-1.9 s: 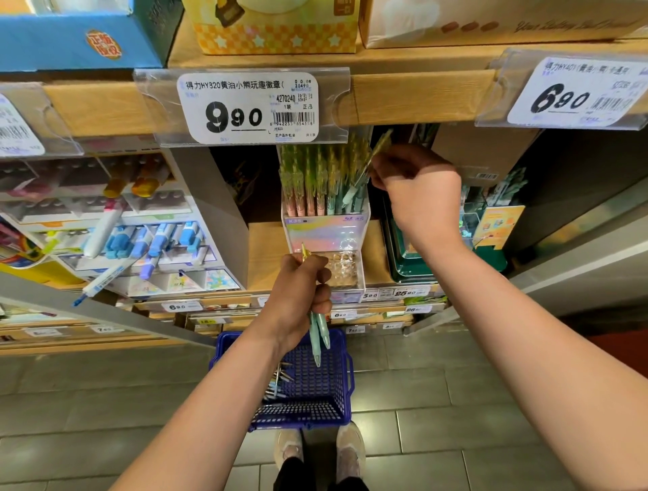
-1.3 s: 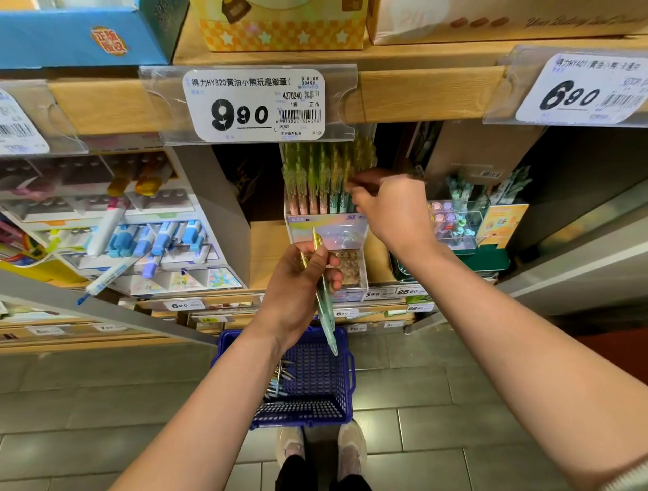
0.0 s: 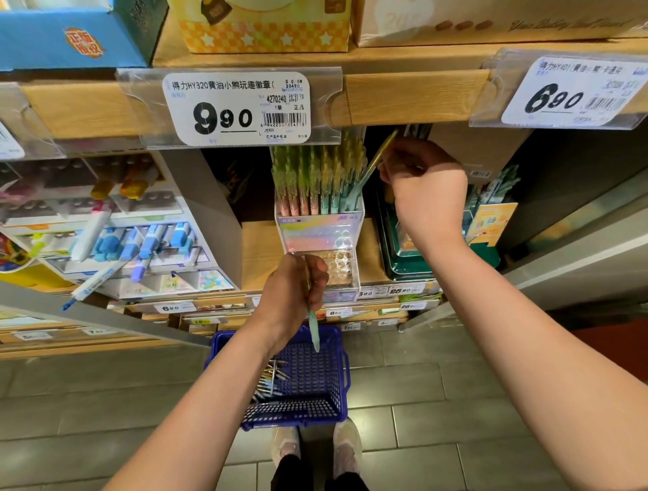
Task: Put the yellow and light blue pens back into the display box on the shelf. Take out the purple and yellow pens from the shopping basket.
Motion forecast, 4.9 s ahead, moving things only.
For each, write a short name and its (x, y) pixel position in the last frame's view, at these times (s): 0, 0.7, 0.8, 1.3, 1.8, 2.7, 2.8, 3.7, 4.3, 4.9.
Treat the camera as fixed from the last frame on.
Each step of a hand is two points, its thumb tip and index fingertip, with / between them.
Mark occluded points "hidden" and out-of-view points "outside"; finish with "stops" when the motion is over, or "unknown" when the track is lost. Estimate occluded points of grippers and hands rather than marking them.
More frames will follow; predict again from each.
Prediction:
yellow and light blue pen: (369, 171) (347, 191) (348, 191) (348, 191) (348, 191) (348, 191) (348, 191) hidden hidden hidden
yellow and light blue pen: (310, 304) (320, 290) (323, 286) (328, 262) (376, 166) (357, 191) (357, 191) hidden hidden hidden
left hand: (303, 263)/(324, 270) (329, 268)/(330, 255) (333, 262)/(333, 253) (340, 258)/(333, 243) (315, 248)/(324, 246) (305, 252)/(312, 250) (306, 252)/(312, 250) (200, 379)/(207, 378) (230, 407)/(233, 407) (241, 373)/(246, 374)
right hand: (391, 162)/(382, 153) (356, 187)/(355, 190) (355, 192)/(355, 194) (331, 242)/(334, 235) (396, 154)/(391, 145) (366, 190)/(366, 192) (365, 195)/(368, 199) (261, 357)/(259, 350) (262, 405)/(263, 401) (274, 369)/(273, 366)

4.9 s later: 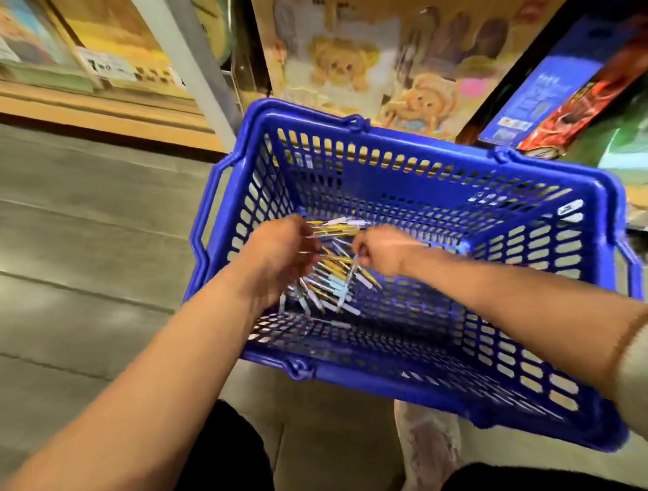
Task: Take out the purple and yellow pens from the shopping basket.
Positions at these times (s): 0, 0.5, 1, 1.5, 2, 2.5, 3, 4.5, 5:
bunch of purple and yellow pens: (334, 257) (334, 257) (307, 264) (303, 272) (310, 259) (318, 250) (311, 249) (294, 254) (288, 251)
left hand: (303, 230)/(315, 233) (289, 245)/(304, 246) (290, 228)/(298, 230) (294, 244)/(299, 241) (302, 227)/(308, 228) (308, 227)/(322, 232) (309, 231)/(315, 230) (289, 228)/(295, 232) (291, 218)/(299, 220)
right hand: (360, 259)/(357, 254) (359, 264)/(355, 269) (344, 278)/(347, 277) (374, 280)/(384, 285) (397, 280)/(394, 281) (339, 272)/(333, 267) (372, 258)/(374, 248) (366, 259)/(355, 253) (368, 240)/(350, 229)

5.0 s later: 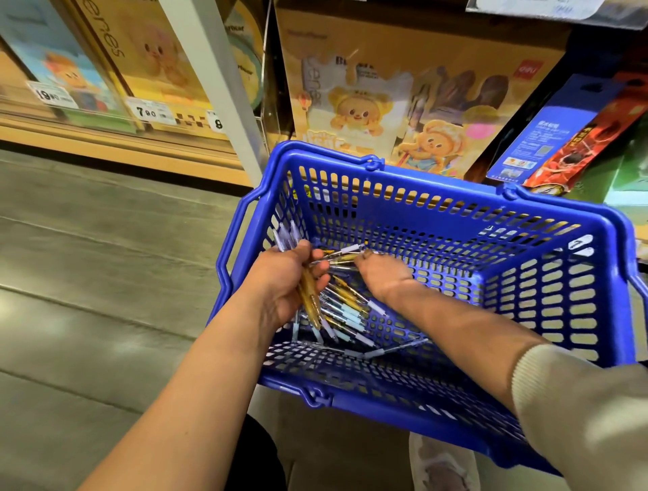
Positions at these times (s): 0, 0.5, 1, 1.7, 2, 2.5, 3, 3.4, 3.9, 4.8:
bunch of purple and yellow pens: (304, 278) (305, 279) (316, 283) (302, 281) (302, 280) (317, 270) (313, 272) (312, 276) (310, 276) (317, 276)
left hand: (309, 246)/(318, 248) (312, 249)/(312, 251) (319, 257)/(327, 260) (305, 244)/(315, 260) (308, 244)/(315, 255) (314, 244)/(329, 253) (314, 239)/(319, 246) (322, 239)/(329, 253) (320, 250)/(331, 248) (324, 248)/(330, 255)
right hand: (382, 269)/(363, 259) (352, 286)/(346, 280) (331, 284)/(332, 284) (367, 258)/(355, 252) (364, 265)/(360, 266) (343, 292)/(342, 279) (367, 274)/(361, 278) (354, 295)/(346, 294) (356, 291)/(352, 292) (336, 290)/(332, 293)

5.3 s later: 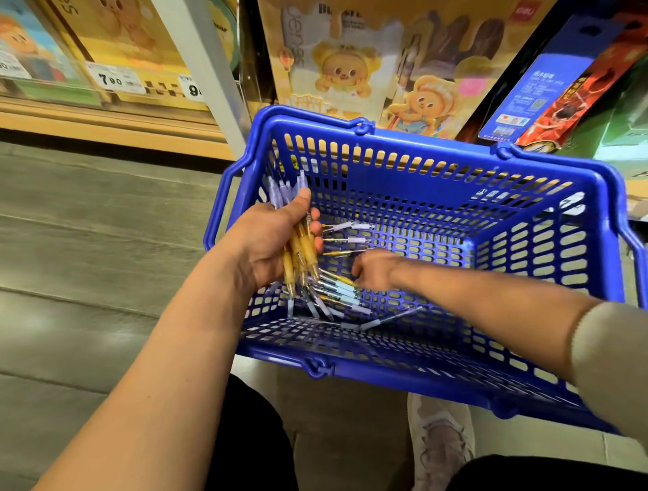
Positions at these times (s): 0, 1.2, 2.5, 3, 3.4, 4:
bunch of purple and yellow pens: (296, 235) (305, 240) (275, 232) (283, 233) (290, 233) (305, 245)
left hand: (313, 195)/(316, 209) (316, 209)/(331, 214) (293, 209)/(296, 207) (298, 209)/(307, 207) (306, 210)/(310, 204) (321, 226)/(333, 223)
right hand: (362, 278)/(360, 279) (330, 260)/(319, 262) (336, 252)/(337, 246) (333, 238)/(329, 237) (392, 241)/(384, 237) (331, 200)/(327, 203)

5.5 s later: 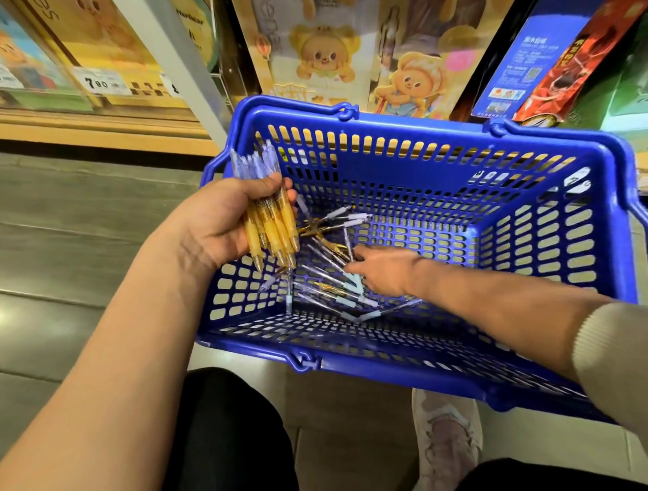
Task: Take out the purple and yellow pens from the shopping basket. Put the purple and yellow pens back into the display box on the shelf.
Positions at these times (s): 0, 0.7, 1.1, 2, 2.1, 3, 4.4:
bunch of purple and yellow pens: (265, 207) (269, 209) (274, 212) (342, 220) (350, 231) hidden hidden
purple and yellow pen: (342, 294) (342, 294) (341, 293) (364, 210) (374, 217) hidden hidden
left hand: (280, 185)/(289, 183) (284, 187)/(294, 185) (290, 189)/(299, 188) (362, 196)/(374, 192) (370, 202)/(382, 196) unknown
right hand: (376, 273)/(348, 263) (369, 285)/(346, 281) (368, 301)/(372, 305) (357, 181)/(358, 193) (364, 180)/(362, 194) unknown

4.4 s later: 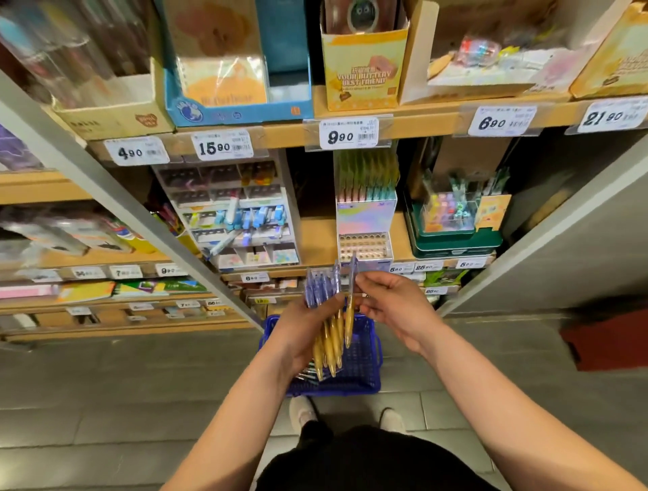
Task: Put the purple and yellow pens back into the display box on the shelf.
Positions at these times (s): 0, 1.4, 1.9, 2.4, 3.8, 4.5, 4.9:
bunch of purple and yellow pens: (325, 324) (324, 267) (321, 271) stops
purple and yellow pen: (350, 301) (347, 217) (341, 226) stops
purple and yellow pen: hidden hidden (330, 257) (331, 257) (349, 219) stops
left hand: (339, 297)/(341, 294) (334, 249)/(333, 250) (331, 251)/(332, 254) (331, 252)/(330, 252) (330, 251)/(329, 254) (330, 250)/(328, 257) (336, 256)/(337, 255)
right hand: (355, 278)/(351, 277) (348, 216)/(349, 216) (348, 227)/(347, 228) (348, 236)/(344, 241) (353, 216)/(355, 213) (331, 235)/(335, 244) (330, 248)/(332, 249)

